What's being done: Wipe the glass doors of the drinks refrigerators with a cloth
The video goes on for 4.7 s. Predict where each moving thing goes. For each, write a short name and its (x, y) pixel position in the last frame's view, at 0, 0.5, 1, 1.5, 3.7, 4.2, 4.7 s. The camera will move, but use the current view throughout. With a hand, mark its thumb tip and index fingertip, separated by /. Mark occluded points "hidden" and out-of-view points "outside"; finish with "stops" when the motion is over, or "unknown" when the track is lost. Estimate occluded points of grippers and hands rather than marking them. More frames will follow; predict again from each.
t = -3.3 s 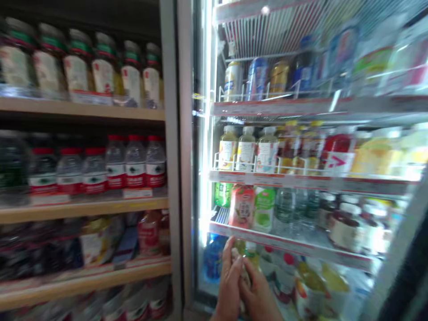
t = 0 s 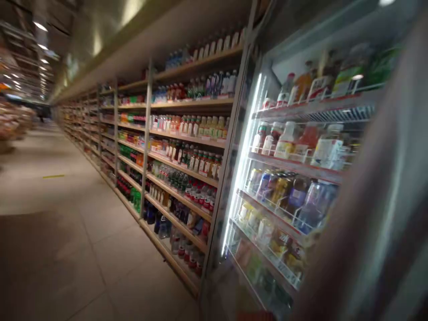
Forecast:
crumpled off-white cloth: hidden (161, 155) (197, 103) (187, 108) (195, 146) (197, 134) (191, 140)
black-framed glass fridge door: hidden hidden (180, 133) (212, 139) stops

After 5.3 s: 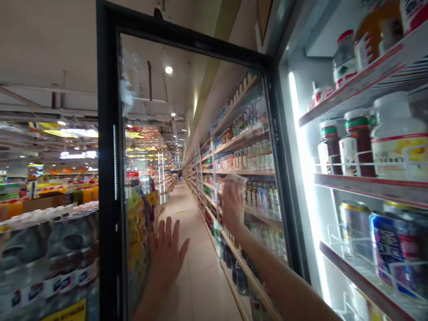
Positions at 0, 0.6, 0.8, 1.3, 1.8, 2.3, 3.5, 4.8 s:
crumpled off-white cloth: (235, 186) (243, 202) (228, 210) (215, 223) (156, 212) (160, 186) (202, 191) (190, 230)
left hand: (184, 235)/(176, 219) (186, 237)/(179, 221) (186, 236)/(178, 221) (185, 237)/(178, 220) (175, 220)/(172, 205) (180, 197)/(179, 182) (203, 193)/(211, 183) (187, 230)/(198, 218)
right hand: (227, 203)/(226, 187) (234, 221)/(228, 207) (233, 226)/(226, 212) (216, 241)/(209, 225) (226, 222)/(225, 207) (224, 224)/(226, 209) (224, 224)/(226, 210) (227, 227)/(227, 212)

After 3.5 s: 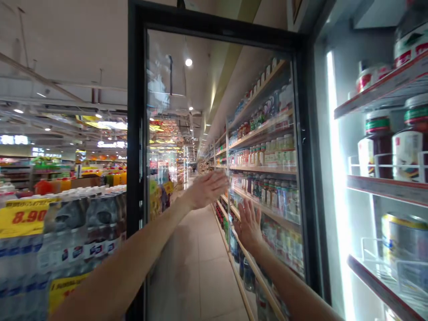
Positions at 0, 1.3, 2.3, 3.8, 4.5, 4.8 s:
crumpled off-white cloth: (215, 183) (201, 220) (193, 224) (272, 162) (243, 156) (226, 162)
left hand: (216, 185)/(225, 175) (198, 219)/(210, 209) (189, 229)/(201, 218) unknown
right hand: (236, 219)/(239, 205) (239, 222)/(240, 207) (240, 222)/(239, 208) (259, 172)/(259, 160) (246, 167)/(241, 157) (233, 173)/(225, 163)

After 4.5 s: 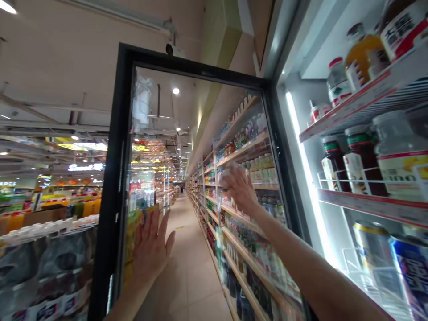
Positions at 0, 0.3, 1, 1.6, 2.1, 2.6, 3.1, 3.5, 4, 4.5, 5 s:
crumpled off-white cloth: (229, 177) (213, 184) (241, 203) (211, 255) (249, 249) (276, 249) (244, 245) (238, 249) (251, 235) (242, 224) (251, 227)
left hand: (171, 230)/(167, 212) (170, 231)/(167, 212) (179, 251)/(176, 232) (181, 279)/(179, 260) stops
right hand: (233, 188)/(227, 178) (220, 195)/(213, 184) (232, 221)/(228, 208) (219, 268)/(208, 256) (241, 266)/(233, 252) (262, 260)/(258, 243) (248, 261)/(243, 244) (247, 263)/(239, 247) (243, 257)/(236, 242) (240, 245)/(235, 229) (247, 246)/(239, 233)

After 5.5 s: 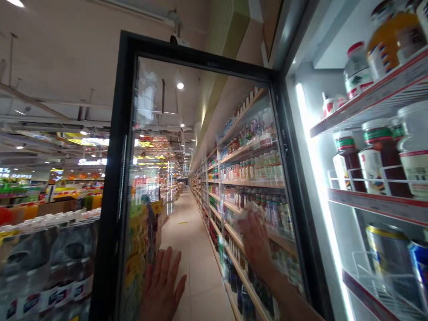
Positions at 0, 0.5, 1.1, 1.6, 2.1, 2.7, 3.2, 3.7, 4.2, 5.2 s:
crumpled off-white cloth: (249, 217) (249, 213) (228, 221) (176, 250) (166, 257) (147, 197) (161, 195) (196, 195) (174, 157) (153, 172)
right hand: (251, 236)/(244, 222) (240, 237)/(232, 223) (221, 246)/(213, 232) (179, 279)/(169, 263) (225, 251)/(213, 238) (221, 254)/(213, 238) (223, 254)/(213, 239) (228, 244)/(217, 230) (232, 240)/(225, 226) (233, 241)/(224, 228)

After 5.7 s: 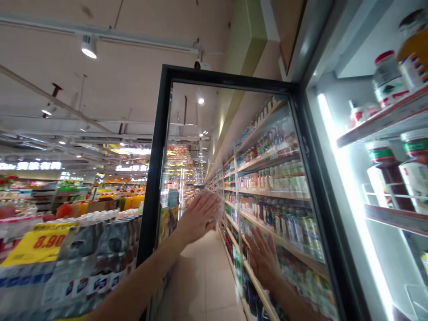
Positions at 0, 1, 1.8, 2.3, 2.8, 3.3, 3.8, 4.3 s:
crumpled off-white cloth: (209, 204) (200, 192) (293, 183) (297, 169) (252, 186) (273, 201) (294, 205) (229, 231)
left hand: (213, 212)/(216, 195) (188, 206)/(184, 188) (197, 207)/(192, 188) (197, 207)/(193, 189) (198, 212)/(195, 195) (209, 241)/(203, 218) (209, 239)/(203, 217) (210, 267)/(205, 244)
right hand: (254, 250)/(246, 237) (202, 201)/(198, 190) (277, 185)/(278, 174) (280, 175)/(282, 164) (256, 196)/(253, 183) (263, 213)/(261, 198) (278, 215)/(281, 201) (239, 242)/(231, 227)

